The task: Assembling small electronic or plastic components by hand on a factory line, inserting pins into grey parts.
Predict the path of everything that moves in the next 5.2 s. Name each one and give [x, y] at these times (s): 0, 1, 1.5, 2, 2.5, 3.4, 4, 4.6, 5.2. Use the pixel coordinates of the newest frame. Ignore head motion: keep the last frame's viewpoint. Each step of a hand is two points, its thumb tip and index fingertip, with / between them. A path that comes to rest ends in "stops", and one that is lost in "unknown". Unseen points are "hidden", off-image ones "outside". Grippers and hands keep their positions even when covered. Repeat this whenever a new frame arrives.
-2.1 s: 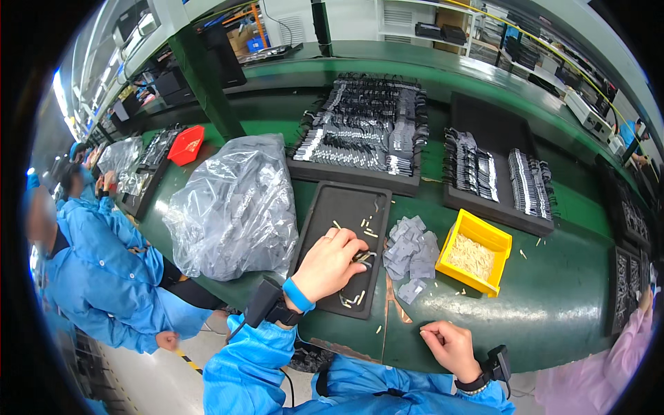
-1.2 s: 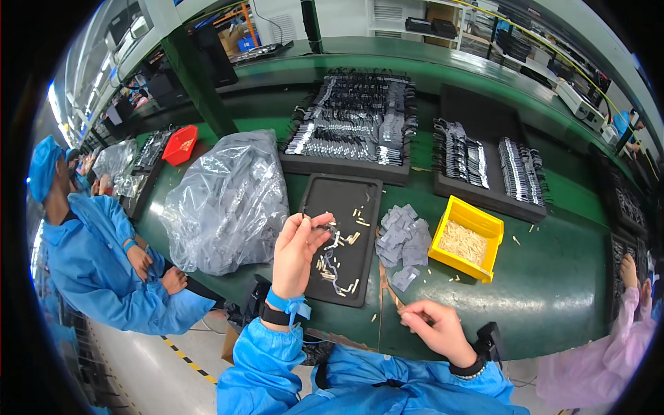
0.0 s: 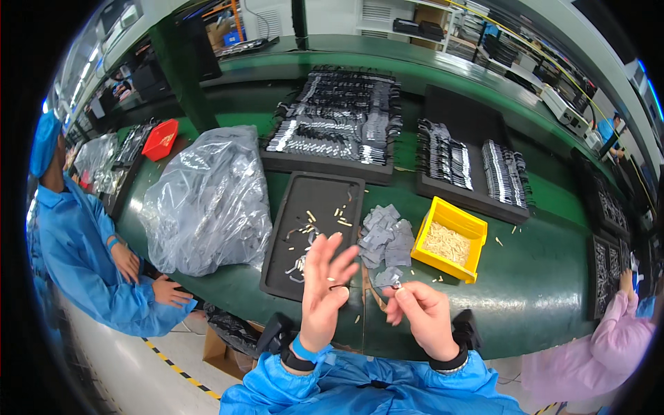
thin black and grey strap component with white tabs: [395, 284] [404, 298] [414, 304] [410, 300] [409, 285] [412, 292] [395, 286] [408, 286] [401, 283]
left hand: [345, 286]/[333, 247] [393, 307]/[399, 298] [406, 310]/[408, 306] [404, 304]/[407, 299] [407, 295]/[411, 285] [404, 300]/[405, 293] [395, 296]/[398, 281] [395, 302]/[407, 282] [390, 296]/[392, 279]
right hand: [396, 295]/[382, 297] [420, 293]/[407, 292] [422, 301]/[423, 303] [416, 305]/[422, 296] [469, 264]/[472, 262] [419, 298]/[424, 292] [454, 273]/[458, 268] [416, 295]/[419, 290] [473, 254]/[476, 251]

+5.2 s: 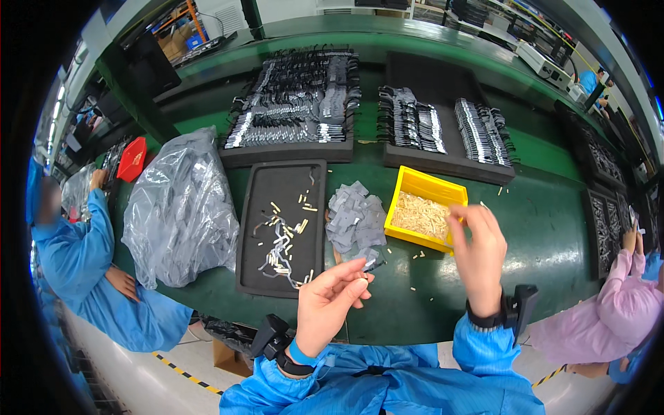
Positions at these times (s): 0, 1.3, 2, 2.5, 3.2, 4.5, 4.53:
thin black and grey strap component with white tabs: [372, 267] [378, 280] [374, 275] [370, 273] [369, 271] [427, 291] [426, 291]
small grey fabric patch: [364, 257] [364, 257] [364, 257] [364, 257] [364, 257] [363, 281] [366, 280]
left hand: [361, 282]/[362, 263] [372, 289]/[365, 273] [365, 285]/[364, 268] [368, 284]/[364, 259] [361, 272]/[360, 250] [366, 283]/[366, 273] [365, 286]/[366, 279]
right hand: [451, 226]/[454, 221] [390, 291]/[389, 280] [457, 217]/[460, 214] [381, 282]/[391, 280] [450, 246]/[449, 242] [429, 300]/[424, 305] [430, 299]/[423, 305]

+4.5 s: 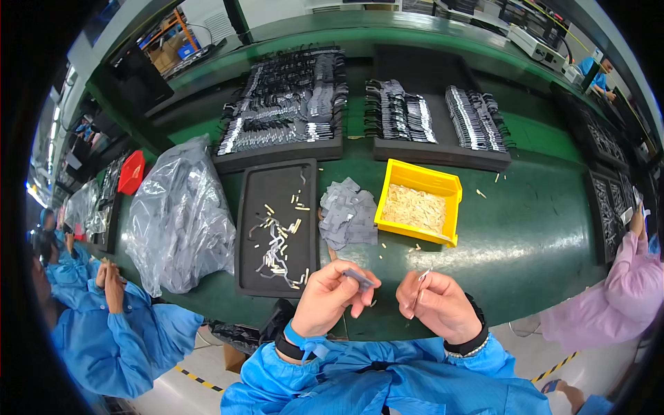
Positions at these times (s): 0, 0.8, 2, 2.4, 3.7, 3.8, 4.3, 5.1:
thin black and grey strap component with white tabs: [419, 285] [394, 286] [373, 287] stops
small grey fabric patch: [358, 277] [363, 276] [367, 298] [366, 298] [366, 300] [366, 300] [369, 307] [371, 306]
left hand: [359, 283]/[359, 275] [364, 278]/[364, 269] [359, 288]/[365, 279] [361, 288]/[366, 280] [362, 293]/[365, 284] [362, 294]/[365, 285] [366, 295]/[367, 288] [368, 294]/[370, 286]
right hand: [423, 294]/[417, 300] [399, 287]/[391, 291] [378, 295]/[373, 298] [378, 295]/[373, 298] [376, 298]/[373, 302] [376, 298]/[374, 302] [376, 302]/[376, 305] [379, 299]/[379, 302]

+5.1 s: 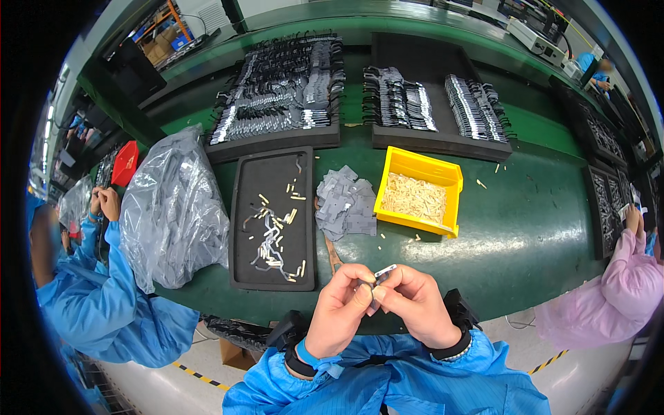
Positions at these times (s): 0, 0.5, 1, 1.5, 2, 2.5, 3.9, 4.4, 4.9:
thin black and grey strap component with white tabs: [377, 280] [374, 278] [382, 274] [367, 281] [361, 287] [359, 278] [353, 281] stops
small grey fabric patch: [371, 300] [368, 292] [370, 289] [369, 286] [357, 292] [354, 286] [350, 287] stops
left hand: [369, 286]/[370, 279] [361, 278]/[366, 270] [375, 302]/[355, 237] [361, 281]/[370, 257] [370, 287]/[374, 277] [368, 287]/[371, 260] [361, 285]/[365, 268] [361, 287]/[364, 270] [361, 291]/[366, 276]
right hand: [381, 292]/[380, 295] [376, 291]/[373, 287] [389, 286]/[381, 281] [383, 292]/[387, 283] [385, 280]/[386, 271] [381, 292]/[388, 280] [378, 288]/[379, 279] [378, 288]/[381, 280] [375, 300]/[378, 287]

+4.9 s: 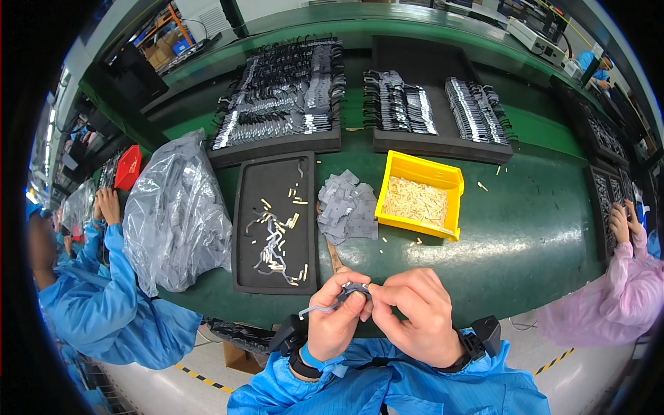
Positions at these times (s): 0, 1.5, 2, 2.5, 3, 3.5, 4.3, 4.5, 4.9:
thin black and grey strap component with white tabs: [352, 288] [353, 282] [357, 280] [381, 274] hidden hidden [484, 145] [460, 103] [417, 86]
small grey fabric patch: [349, 293] [349, 286] [354, 284] [380, 276] hidden hidden [482, 146] [457, 105] [416, 86]
left hand: [361, 295]/[366, 279] [356, 287]/[365, 274] [367, 287]/[366, 263] [392, 286]/[392, 259] [383, 264]/[391, 270] [387, 275]/[395, 269] [394, 309]/[396, 303] stops
right hand: [375, 303]/[378, 290] [380, 296]/[374, 294] [385, 289]/[379, 280] [398, 275]/[398, 273] [412, 290]/[411, 284] [415, 292]/[416, 282] [498, 147]/[498, 139] [470, 106]/[473, 103] [429, 88]/[431, 84]

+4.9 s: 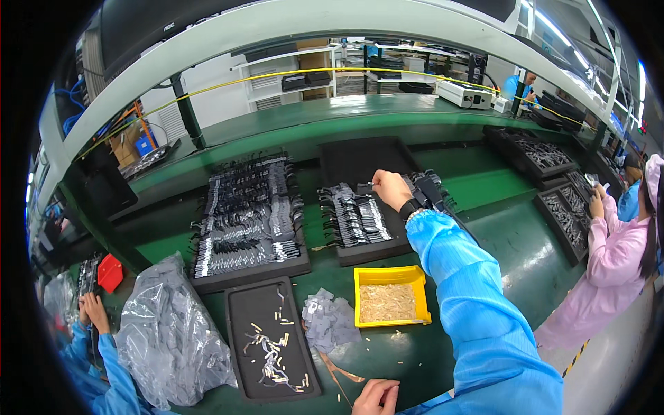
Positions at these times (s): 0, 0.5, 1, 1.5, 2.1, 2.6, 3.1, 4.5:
left hand: [395, 389]/[395, 384] [397, 388]/[398, 383] [380, 384]/[378, 380] [279, 362]/[256, 342] [266, 360]/[253, 337] [214, 358]/[191, 341] [266, 350]/[256, 327] [208, 308]/[212, 299]
right hand: [376, 188]/[378, 183] [375, 196]/[373, 190] [368, 191]/[362, 182] [398, 382]/[397, 377] [379, 383]/[379, 379] stops

